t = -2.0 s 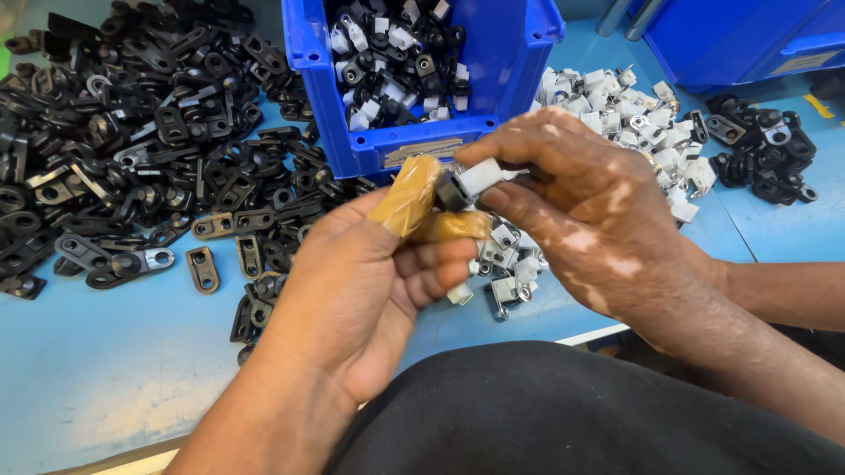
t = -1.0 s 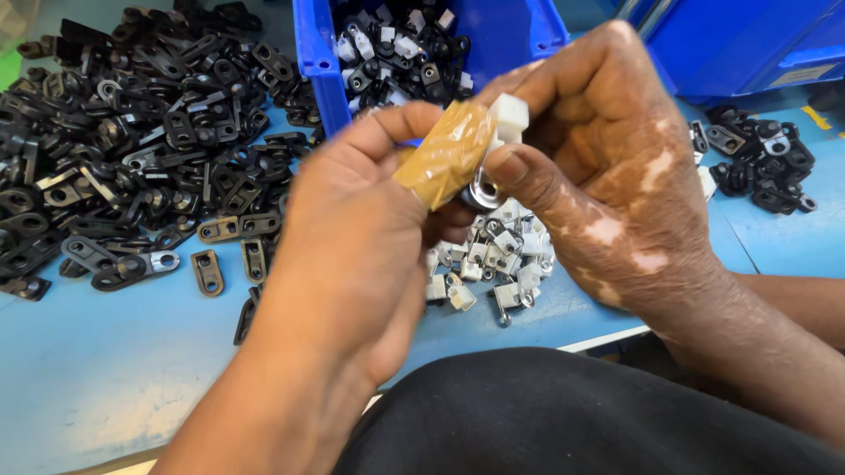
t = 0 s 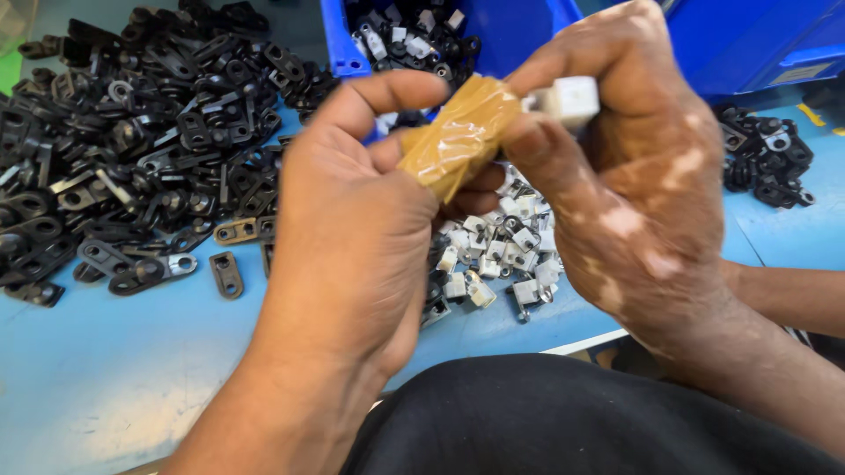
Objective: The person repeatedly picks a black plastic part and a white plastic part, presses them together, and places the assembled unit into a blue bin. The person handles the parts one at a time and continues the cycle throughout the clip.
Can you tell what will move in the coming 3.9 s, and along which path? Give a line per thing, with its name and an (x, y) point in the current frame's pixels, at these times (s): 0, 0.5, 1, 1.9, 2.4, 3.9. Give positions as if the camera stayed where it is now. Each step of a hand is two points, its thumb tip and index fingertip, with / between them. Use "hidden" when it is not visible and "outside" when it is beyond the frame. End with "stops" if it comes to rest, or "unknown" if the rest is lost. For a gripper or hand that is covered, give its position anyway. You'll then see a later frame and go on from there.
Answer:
black plastic link: (510, 126) (525, 83) (569, 99) hidden hidden hidden
white plastic part with metal tab: (570, 100) (603, 86) (560, 157) hidden hidden hidden
black plastic link: hidden hidden hidden hidden (413, 203) (465, 241)
left hand: (479, 140)/(452, 73) (488, 136)/(456, 73) (517, 144)/(503, 64) (433, 283)/(408, 253) (378, 199)/(388, 190) (431, 219)/(449, 217)
right hand: (518, 125)/(531, 97) (557, 97)/(560, 76) (526, 209)/(590, 112) (526, 171)/(533, 125) (509, 201)/(514, 168) (545, 333)/(517, 312)

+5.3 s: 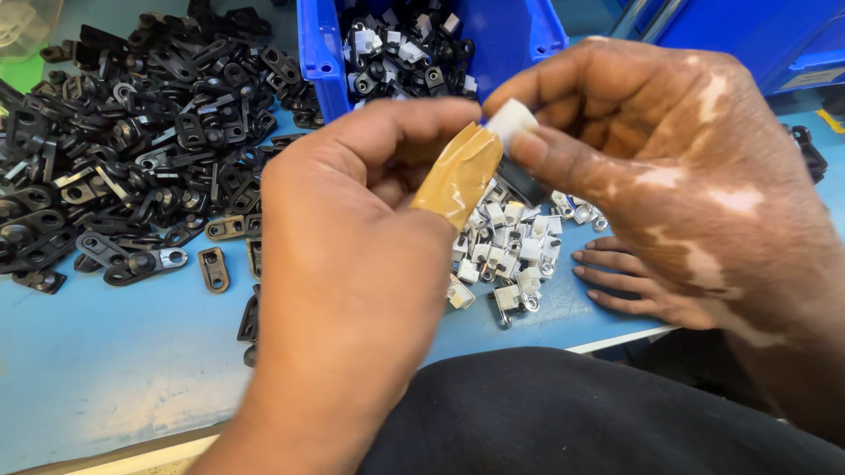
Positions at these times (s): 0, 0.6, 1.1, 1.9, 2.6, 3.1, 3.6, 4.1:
black plastic link: (520, 179) (529, 168) (493, 198) (498, 151) (511, 107) hidden hidden hidden
white plastic part with metal tab: (511, 124) (549, 102) (534, 122) (539, 73) (547, 92) (623, 101) hidden hidden
left hand: (460, 187)/(476, 118) (513, 142)/(553, 33) (492, 133)/(461, 60) (483, 108)/(473, 64) (509, 42)/outside (582, 63)/outside (428, 157)/(420, 133) (389, 287)/(383, 248)
right hand: (496, 124)/(481, 98) (551, 107)/(521, 81) (529, 179)/(567, 123) (525, 114)/(567, 68) (514, 103)/(552, 31) (551, 161)/(653, 63) (517, 271)/(519, 219) (456, 293)/(456, 253)

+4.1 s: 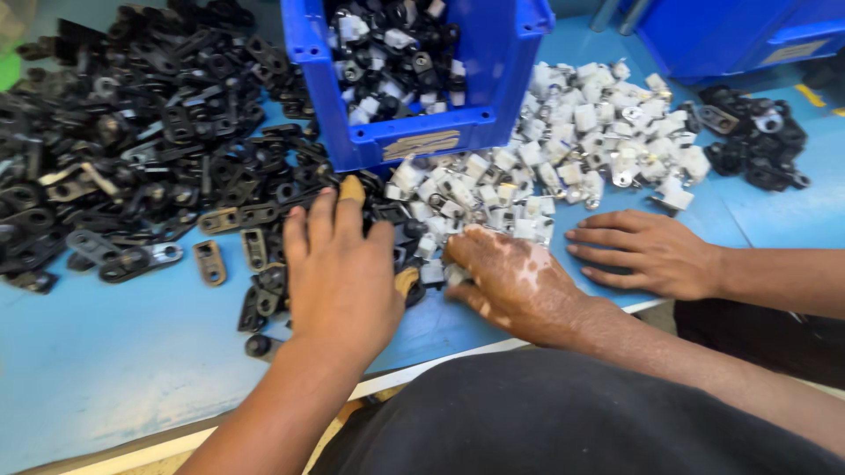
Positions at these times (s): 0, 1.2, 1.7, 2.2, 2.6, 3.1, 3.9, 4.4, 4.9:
black plastic link: hidden (444, 177) (507, 171) (495, 189) (545, 118) (555, 115) (570, 108) (494, 162) hidden
white plastic part with metal tab: hidden (493, 162) (511, 109) (531, 100) (604, 94) (687, 52) (586, 131) (519, 169) hidden
white plastic part with metal tab: hidden hidden (440, 306) (440, 306) (440, 306) (440, 306) (440, 306) (440, 306) (458, 275)
left hand: (381, 287)/(374, 247) (421, 166)/(472, 183) (476, 175)/(470, 106) (477, 128)/(473, 90) (508, 144)/(497, 99) (542, 86)/(516, 18) (517, 94)/(519, 29) (388, 192)/(379, 178) (361, 270)/(358, 239)
right hand: (450, 291)/(449, 250) (503, 189)/(506, 136) (502, 120)/(494, 109) (515, 154)/(555, 64) (581, 126)/(607, 65) (636, 69)/(633, 83) (558, 197)/(638, 114) (519, 205)/(514, 148) (470, 283)/(464, 262)

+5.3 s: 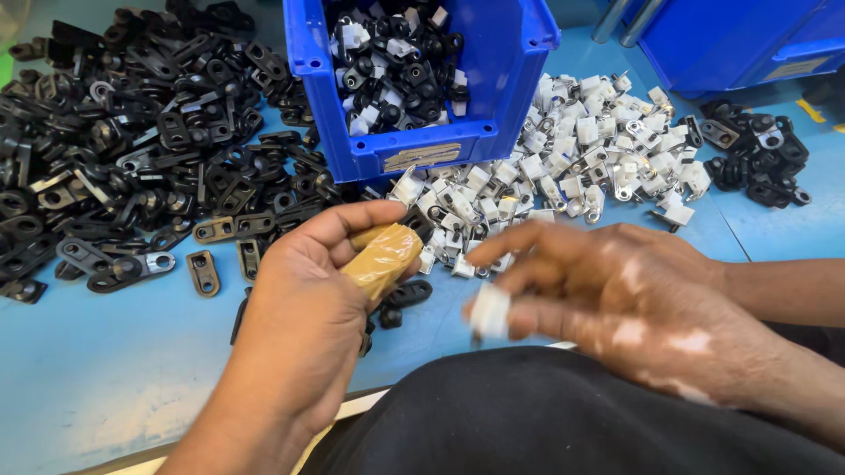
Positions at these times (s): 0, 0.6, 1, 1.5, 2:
black plastic link: hidden (470, 189) (473, 182) (475, 174) (465, 215)
white plastic part with metal tab: (490, 313) (488, 159) (497, 160) (482, 135) (490, 151)
left hand: (396, 278)/(402, 219) (421, 193)/(452, 191) (418, 168)/(461, 178) (450, 198)/(450, 122) (459, 147)/(455, 130)
right hand: (512, 311)/(485, 280) (498, 184)/(516, 130) (512, 181)/(505, 127) (482, 149)/(474, 114) (483, 182)/(522, 114)

